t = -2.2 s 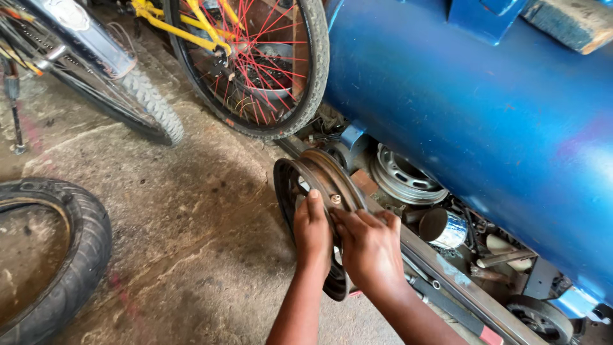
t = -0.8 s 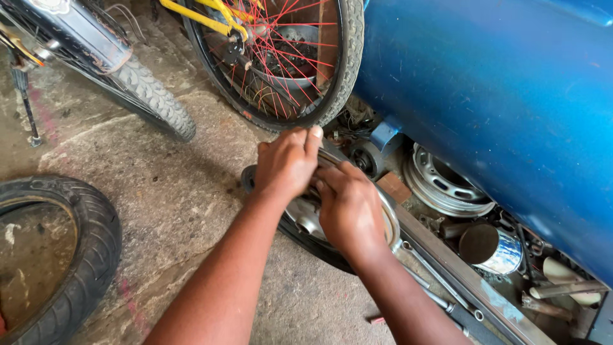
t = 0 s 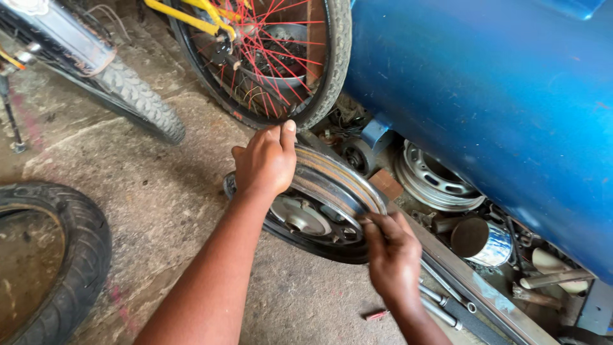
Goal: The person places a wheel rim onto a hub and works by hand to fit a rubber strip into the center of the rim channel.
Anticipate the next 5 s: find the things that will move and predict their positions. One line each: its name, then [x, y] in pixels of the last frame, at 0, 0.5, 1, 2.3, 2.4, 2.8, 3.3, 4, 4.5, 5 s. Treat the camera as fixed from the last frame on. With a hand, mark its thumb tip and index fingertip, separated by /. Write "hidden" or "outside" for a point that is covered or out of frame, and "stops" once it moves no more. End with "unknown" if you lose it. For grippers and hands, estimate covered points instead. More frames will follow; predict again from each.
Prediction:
rusty black metal wheel rim: [306, 203] [303, 199] [299, 196] [295, 201] [295, 201] [298, 200] [294, 199] [296, 204] [289, 198] [285, 196]
small piece of sandpaper: [365, 220] [366, 215] [371, 214] [352, 185] [368, 193] [371, 195] [355, 185] hidden hidden hidden
left hand: [289, 123]/[285, 136] [276, 121]/[276, 135] [266, 118]/[263, 129] [291, 134]/[289, 159] [289, 132]/[284, 155] [282, 130]/[282, 158] [278, 132]/[276, 156] [274, 137]/[272, 161] [258, 132]/[258, 152] [247, 129]/[249, 149]
right hand: [365, 218]/[357, 209] [365, 214]/[355, 209] [369, 219]/[363, 213] [351, 191]/[347, 185] [360, 201]/[354, 197] [366, 200]/[361, 192] [355, 188]/[347, 185] [301, 188]/[300, 181] [326, 192]/[326, 187] [325, 187]/[323, 184]

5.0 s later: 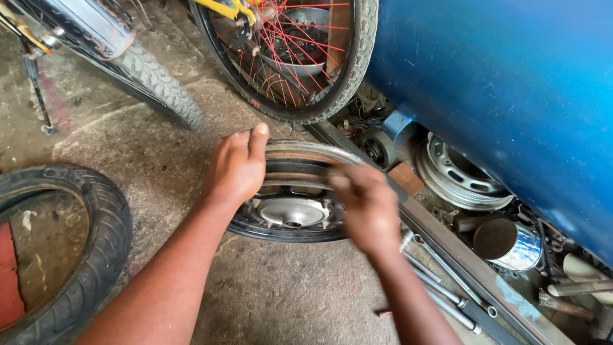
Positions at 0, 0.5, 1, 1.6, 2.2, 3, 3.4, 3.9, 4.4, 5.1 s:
rusty black metal wheel rim: [297, 192] [296, 196] [283, 194] [318, 195] [320, 189] [322, 191] [321, 194] [323, 192] [319, 194] [305, 204]
small piece of sandpaper: hidden hidden [355, 199] [386, 175] [383, 172] [379, 167] hidden hidden hidden hidden
left hand: [260, 123]/[262, 144] [268, 127]/[267, 149] [265, 142]/[263, 142] [303, 133]/[302, 151] [317, 126]/[314, 149] [303, 142]/[298, 146] [303, 142]/[300, 144] [304, 143]/[297, 147] [296, 145]/[291, 148] [259, 119]/[280, 157]
right hand: [337, 183]/[335, 180] [338, 184]/[333, 177] [349, 203]/[355, 195] [379, 179]/[373, 181] [355, 170]/[349, 167] [384, 166]/[372, 175] [329, 169]/[337, 164] [350, 165]/[340, 162] [341, 171]/[335, 169] [256, 200]/[262, 200]

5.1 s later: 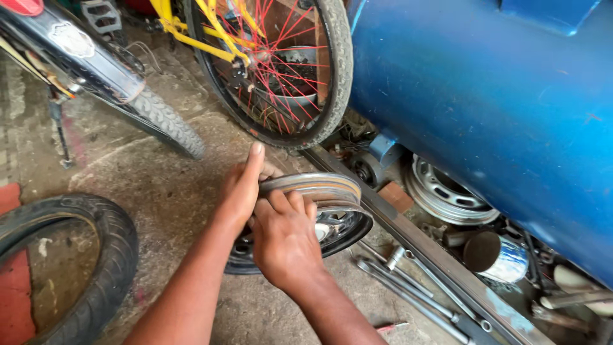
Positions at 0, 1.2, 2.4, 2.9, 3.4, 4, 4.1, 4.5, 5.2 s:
rusty black metal wheel rim: [299, 222] [281, 216] [277, 217] [278, 220] [286, 216] [285, 217] [286, 216] [286, 219] [286, 214]
small piece of sandpaper: hidden hidden [344, 205] hidden hidden [297, 193] [298, 191] [321, 198] [356, 208]
left hand: [256, 148]/[277, 180] [275, 175]/[274, 168] [267, 176]/[256, 174] [269, 175]/[258, 170] [276, 172]/[266, 169] [286, 172]/[276, 171] [282, 172]/[273, 170] [291, 171]/[280, 170] [275, 173]/[264, 168]
right hand: [253, 220]/[258, 220] [322, 202]/[319, 200] [350, 201]/[343, 206] [342, 197]/[337, 200] [348, 202]/[342, 205] [302, 197]/[302, 201] [304, 196]/[303, 199] [304, 199]/[299, 195] [358, 205]/[349, 210]

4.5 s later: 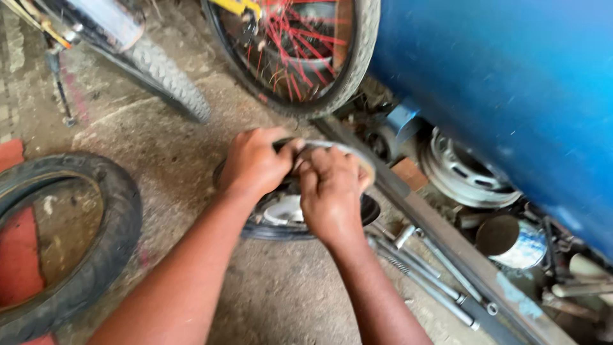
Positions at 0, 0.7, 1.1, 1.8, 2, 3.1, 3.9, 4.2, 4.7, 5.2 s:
rusty black metal wheel rim: [295, 191] [295, 185] [293, 189] [269, 190] [263, 189] [279, 199] [287, 192] [285, 193] [285, 191] [259, 197]
small piece of sandpaper: [334, 169] [370, 182] [364, 187] [351, 195] [344, 195] [355, 185] hidden hidden hidden [315, 177]
left hand: [302, 138]/[290, 137] [284, 140]/[272, 134] [294, 144]/[283, 140] [243, 142]/[238, 139] [230, 139]/[224, 137] [284, 149]/[272, 140] [286, 142]/[275, 137] [291, 142]/[278, 136] [292, 142]/[279, 140] [217, 134]/[203, 130]
right hand: [316, 169]/[310, 165] [373, 178]/[363, 184] [330, 171]/[322, 174] [348, 197]/[343, 197] [338, 200]/[343, 196] [358, 178]/[350, 185] [360, 176]/[350, 183] [339, 171]/[336, 175] [327, 174]/[324, 177] [322, 174]/[317, 183]

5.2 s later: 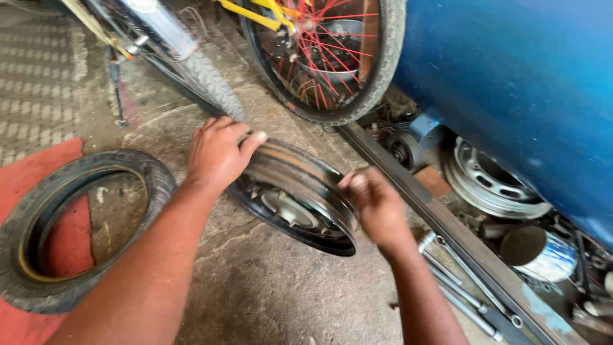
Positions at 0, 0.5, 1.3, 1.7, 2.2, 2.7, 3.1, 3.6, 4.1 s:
rusty black metal wheel rim: [292, 196] [297, 199] [308, 193] [307, 194] [306, 193] [303, 191] [294, 183] [288, 191] [321, 198]
small piece of sandpaper: [346, 180] [331, 188] [314, 217] hidden hidden hidden hidden hidden hidden
left hand: [260, 138]/[247, 134] [261, 139]/[254, 131] [264, 140]/[258, 129] [264, 140]/[260, 130] [259, 145]/[254, 135] [257, 142]/[251, 132] [236, 125]/[237, 128] [271, 159]/[285, 181] [279, 143]/[290, 158]
right hand: [353, 178]/[347, 186] [335, 191]/[333, 192] [313, 214]/[313, 207] [310, 225]/[311, 220] [307, 221]/[305, 210] [298, 216]/[295, 203] [305, 239]/[303, 223] [298, 214]/[299, 201] [315, 221]/[311, 205]

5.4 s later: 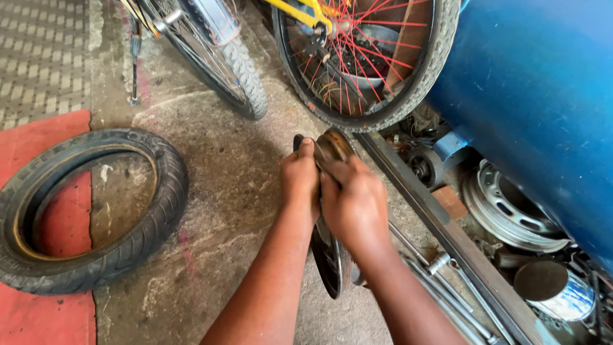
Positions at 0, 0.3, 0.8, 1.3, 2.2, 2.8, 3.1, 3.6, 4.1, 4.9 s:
rusty black metal wheel rim: [330, 213] [330, 211] [330, 214] [336, 206] [339, 206] [348, 212] [344, 214] [342, 214] [342, 213] [346, 208]
left hand: [304, 139]/[320, 154] [302, 140]/[316, 159] [302, 140]/[316, 157] [315, 154]/[328, 164] [324, 139]/[324, 153] [324, 146]/[333, 167] [321, 144]/[331, 164] [321, 146]/[332, 166] [324, 146]/[334, 167] [323, 142]/[334, 156]
right hand: [326, 179]/[324, 168] [327, 202]/[326, 195] [329, 196]/[326, 186] [326, 158]/[325, 149] [345, 213]/[342, 201] [353, 212]/[352, 205] [341, 174]/[346, 177] [350, 193]/[351, 202] [349, 188]/[349, 189] [341, 160]/[341, 166]

